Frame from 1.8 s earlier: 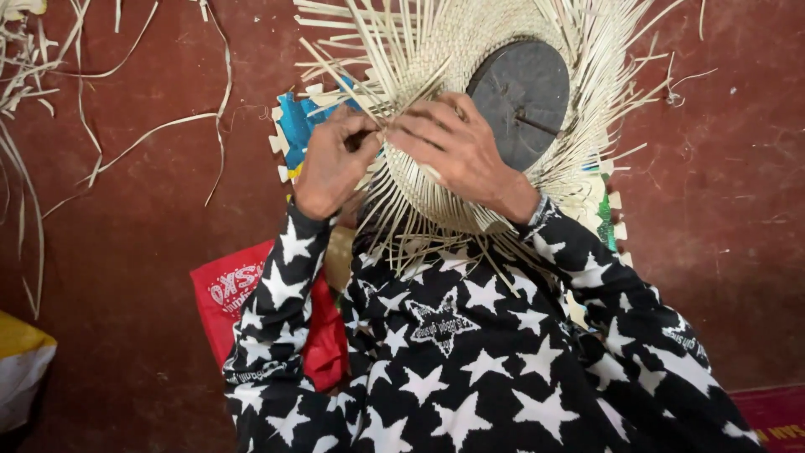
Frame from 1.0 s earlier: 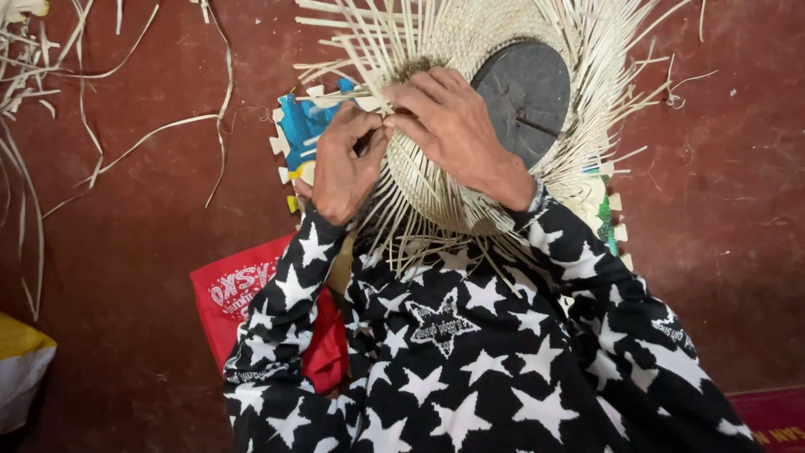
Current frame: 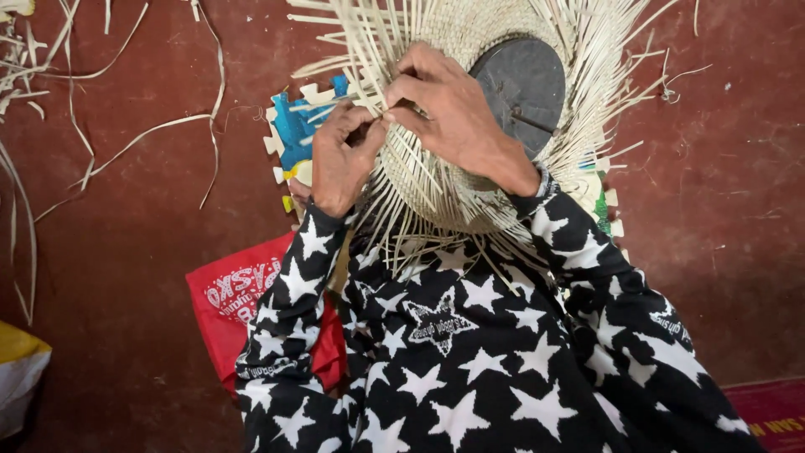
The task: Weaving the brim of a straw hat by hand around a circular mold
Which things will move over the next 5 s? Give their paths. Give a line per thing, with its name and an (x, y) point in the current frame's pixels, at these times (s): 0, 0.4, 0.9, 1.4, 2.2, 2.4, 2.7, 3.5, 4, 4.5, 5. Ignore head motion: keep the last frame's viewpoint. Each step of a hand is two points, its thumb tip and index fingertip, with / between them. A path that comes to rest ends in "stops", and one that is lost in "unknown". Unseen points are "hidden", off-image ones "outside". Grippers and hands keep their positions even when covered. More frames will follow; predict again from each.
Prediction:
left hand: (387, 125)/(379, 131) (383, 119)/(385, 131) (391, 123)/(384, 128) (391, 129)/(380, 130) (373, 132)/(377, 130) (370, 135)/(368, 138) (380, 132)/(375, 129) (368, 135)/(375, 125) (378, 127)/(379, 134) (392, 132)/(384, 138) (380, 120)/(379, 126)
right hand: (392, 114)/(397, 113) (421, 124)/(399, 125) (408, 116)/(388, 102) (397, 113)/(391, 111) (385, 146)/(398, 147) (393, 117)/(404, 123) (395, 97)/(413, 100) (391, 123)/(382, 121) (397, 135)/(383, 121) (395, 93)/(381, 106) (411, 139)/(392, 132)

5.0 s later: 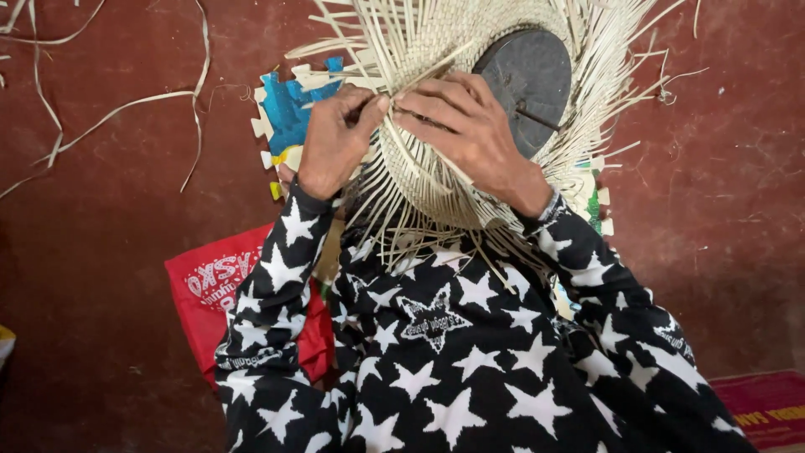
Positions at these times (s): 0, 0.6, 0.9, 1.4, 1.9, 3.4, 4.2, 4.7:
straw hat on dark round mold: (502, 98) (502, 103) (508, 89) (504, 81) (520, 48) (515, 82) stops
left hand: (384, 105)/(381, 112) (386, 113)/(387, 106) (390, 89)/(386, 117) (401, 67)/(373, 125) (397, 126)/(401, 163) (407, 134)/(417, 173) (429, 146)/(416, 149) (422, 149)/(409, 148)
right hand: (414, 127)/(396, 119) (389, 85)/(385, 71) (418, 160)/(416, 159) (507, 114)/(536, 77) (543, 33)/(518, 49) (435, 211)/(436, 163) (424, 142)/(406, 141) (424, 141)/(430, 141)

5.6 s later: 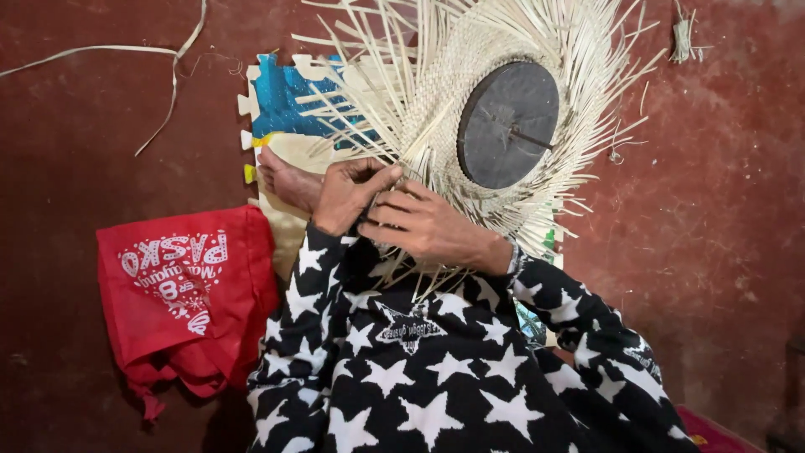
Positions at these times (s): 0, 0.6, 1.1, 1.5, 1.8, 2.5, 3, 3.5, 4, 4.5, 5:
left hand: (400, 169)/(393, 184) (385, 162)/(385, 166) (388, 175)/(390, 175) (389, 176)/(394, 180) (390, 182)/(393, 177) (393, 165)/(391, 173) (388, 169)/(390, 166) (386, 166)/(390, 171) (400, 165)/(396, 176) (399, 160)/(396, 167) (392, 161)/(396, 167)
right hand: (372, 229)/(365, 230) (395, 190)/(406, 185) (400, 174)/(403, 175) (405, 175)/(409, 175) (404, 159)/(409, 159) (393, 167)/(388, 168) (391, 164)/(393, 167) (402, 169)/(393, 171) (386, 155)/(395, 145) (403, 160)/(413, 152) (387, 152)/(396, 140)

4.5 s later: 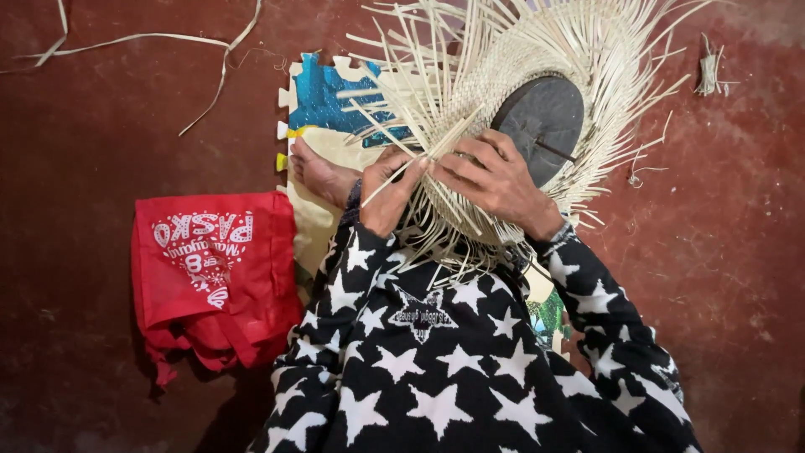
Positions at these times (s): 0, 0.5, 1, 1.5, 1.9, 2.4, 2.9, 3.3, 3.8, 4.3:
left hand: (431, 157)/(428, 163) (424, 157)/(428, 163) (423, 158)/(426, 171) (430, 163)/(422, 176) (428, 160)/(429, 154) (424, 165)/(422, 165) (418, 158)/(405, 172) (414, 168)/(407, 168) stops
right hand: (435, 157)/(446, 150) (420, 149)/(430, 138) (432, 151)/(430, 151) (448, 175)/(449, 177) (445, 153)/(418, 147) (436, 161)/(437, 161) (402, 200)/(399, 195) (413, 194)/(435, 183) (422, 175)/(430, 175) (448, 133)/(454, 118)

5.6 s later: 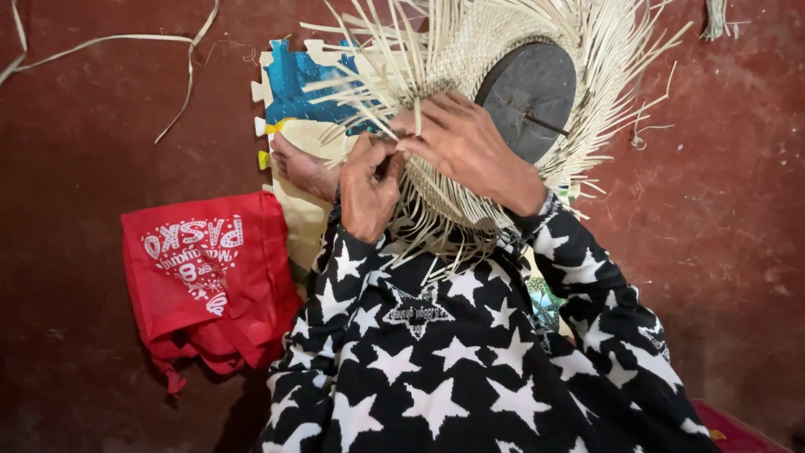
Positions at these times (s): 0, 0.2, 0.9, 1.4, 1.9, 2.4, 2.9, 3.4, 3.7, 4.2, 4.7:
left hand: (408, 150)/(410, 151) (398, 146)/(403, 151) (394, 141)/(403, 145) (403, 155)/(406, 152) (406, 145)/(406, 164) (412, 147)/(401, 149) (393, 151)/(389, 161) (393, 153)/(393, 160) (391, 156)/(393, 161) (398, 155)/(395, 156) (400, 153)/(397, 155)
right hand: (403, 135)/(399, 119) (413, 150)/(409, 143) (418, 156)/(418, 154) (396, 130)/(401, 118) (430, 150)/(425, 150) (417, 134)/(409, 139) (384, 195)/(383, 197) (410, 176)/(420, 171) (407, 169)/(417, 168) (415, 126)/(425, 131) (408, 149)/(392, 135)

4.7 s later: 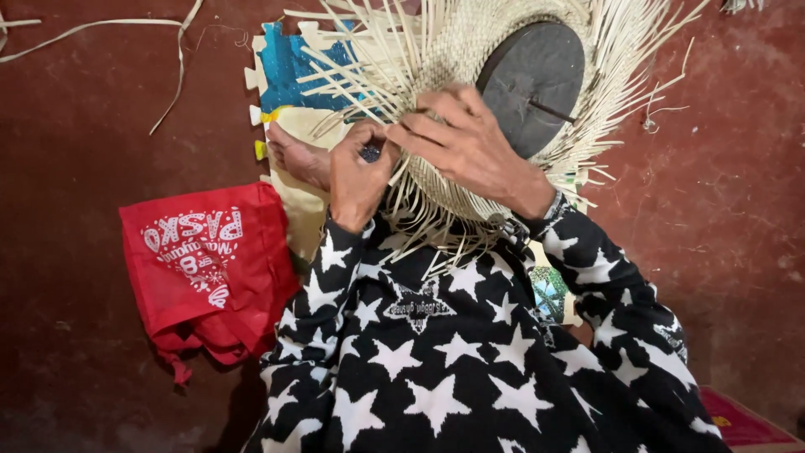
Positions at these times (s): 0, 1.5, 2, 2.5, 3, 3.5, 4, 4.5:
left hand: (399, 141)/(396, 143) (399, 148)/(396, 143) (384, 169)/(400, 127) (413, 151)/(409, 139) (401, 143)/(393, 132) (386, 139)/(387, 133) (403, 147)/(385, 134) (385, 125)/(372, 158)
right hand: (407, 136)/(389, 122) (406, 125)/(392, 104) (406, 133)/(403, 129) (405, 123)/(394, 122) (417, 120)/(417, 113) (413, 146)/(401, 132) (408, 140)/(406, 127) (395, 147)/(387, 142)

